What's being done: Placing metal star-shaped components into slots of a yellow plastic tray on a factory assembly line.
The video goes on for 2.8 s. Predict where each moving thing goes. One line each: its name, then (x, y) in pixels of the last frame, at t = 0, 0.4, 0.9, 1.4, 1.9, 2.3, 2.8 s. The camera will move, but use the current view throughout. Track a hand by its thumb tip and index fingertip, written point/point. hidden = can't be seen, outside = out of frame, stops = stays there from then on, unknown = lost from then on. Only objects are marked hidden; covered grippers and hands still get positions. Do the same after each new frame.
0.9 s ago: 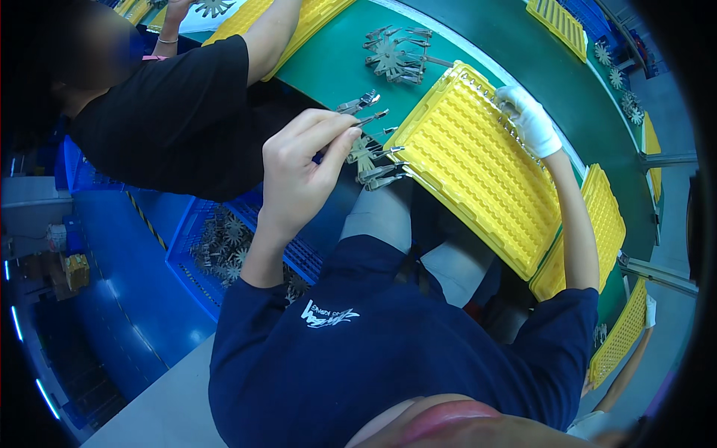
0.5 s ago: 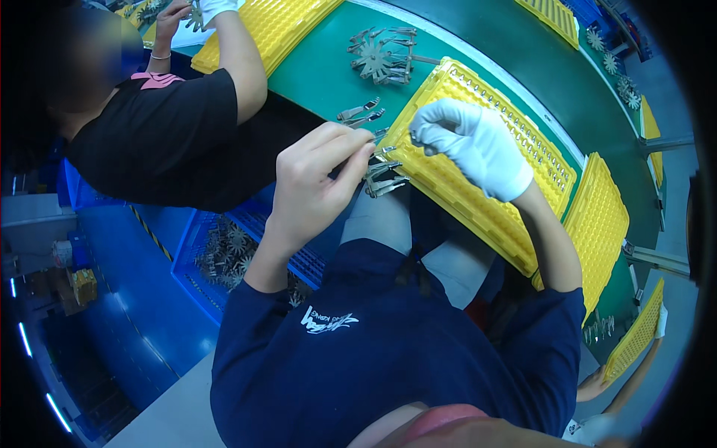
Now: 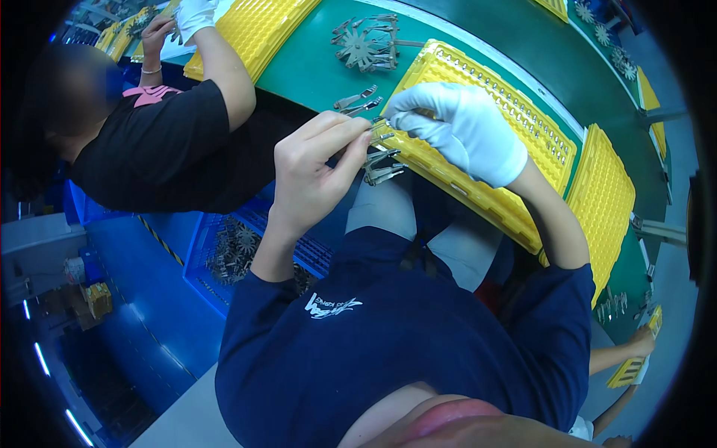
star-shaped metal clip rack: (361, 143) (378, 154) (361, 128) (365, 138) (374, 146) (381, 151) (372, 154)
small shiny metal part: hidden hidden (383, 98) (399, 112) (392, 123) (396, 127) hidden
left hand: (365, 139)/(367, 128) (366, 138)/(368, 130) (356, 136)/(350, 119) (353, 125)/(354, 112) (370, 134)/(370, 123) (382, 141)/(385, 129) (357, 141)/(359, 129)
right hand: (396, 126)/(388, 109) (393, 130)/(392, 114) (481, 91)/(473, 86) (484, 92)/(475, 86) (458, 106)/(450, 96) (412, 136)/(403, 114) (423, 111)/(417, 96)

